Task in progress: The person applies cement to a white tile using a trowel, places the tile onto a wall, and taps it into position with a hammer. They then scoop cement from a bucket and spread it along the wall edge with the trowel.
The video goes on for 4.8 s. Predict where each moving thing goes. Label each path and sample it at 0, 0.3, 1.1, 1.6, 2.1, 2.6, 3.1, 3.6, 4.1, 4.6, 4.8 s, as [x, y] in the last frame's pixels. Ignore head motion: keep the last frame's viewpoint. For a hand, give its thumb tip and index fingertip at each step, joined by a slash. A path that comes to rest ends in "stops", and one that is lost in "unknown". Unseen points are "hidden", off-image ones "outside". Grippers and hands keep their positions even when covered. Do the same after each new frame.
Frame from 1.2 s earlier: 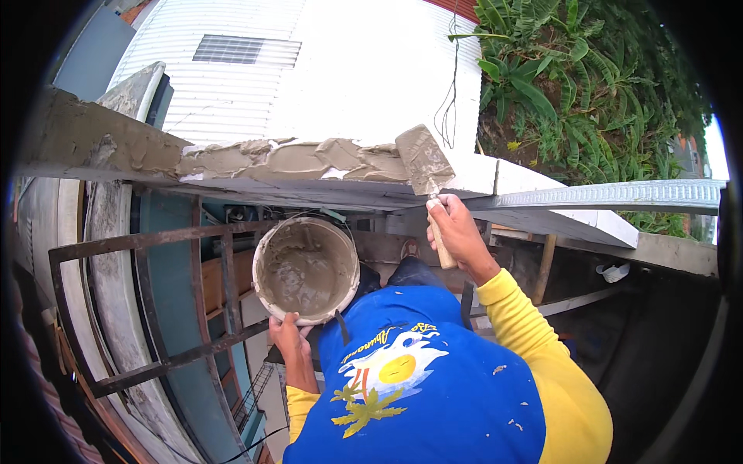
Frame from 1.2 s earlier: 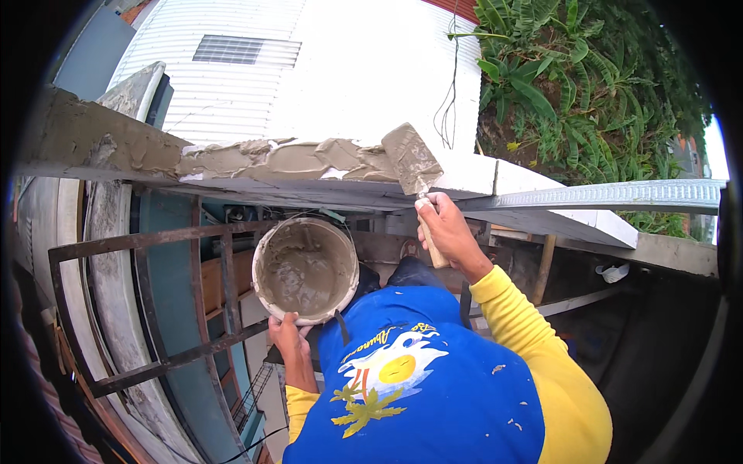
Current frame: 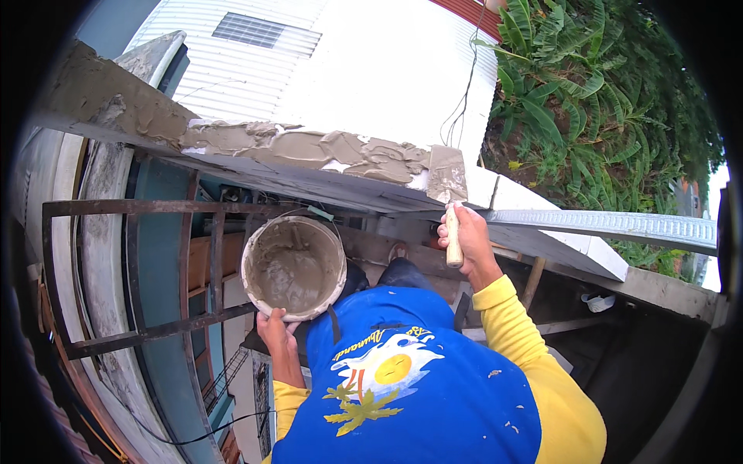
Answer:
cement-coated white bucket: [294, 268] [291, 270] [289, 274] [290, 272] [291, 272] [293, 271] [292, 270] [281, 280] [265, 290] [258, 293] [259, 298]
trowel with wooden handle: [449, 200] [418, 214] [405, 211] [442, 216] [436, 237] [453, 229] [403, 237] [345, 186] [307, 162] [206, 170] [210, 167]
left hand: [282, 310]/[273, 300] [282, 313]/[273, 303] [281, 316]/[271, 307] [281, 316]/[270, 306] [280, 314]/[270, 306] [281, 314]/[272, 304] [283, 313]/[275, 306] [280, 322]/[273, 318] [271, 329]/[265, 327] [268, 332]/[262, 330] [270, 335]/[265, 333]
right hand: [457, 203]/[448, 212] [434, 222]/[418, 229] [426, 217]/[409, 226] [451, 236]/[442, 239] [447, 262]/[450, 251] [454, 246]/[461, 237] [423, 250]/[416, 255] [362, 190]/[346, 205] [310, 163]/[304, 173] [210, 178]/[218, 186] [210, 172]/[222, 177]

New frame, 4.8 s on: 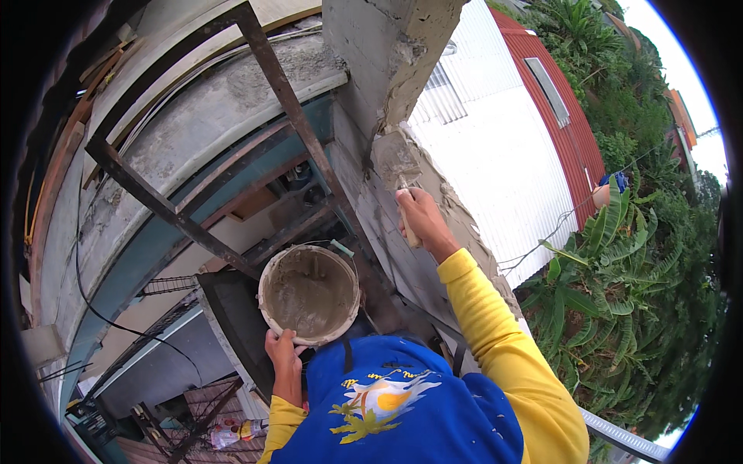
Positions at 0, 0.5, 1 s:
trowel with wooden handle: [402, 181] [438, 164] [414, 185]
right hand: [400, 186]/[399, 197] [440, 164]/[437, 179] [417, 193]/[413, 207]

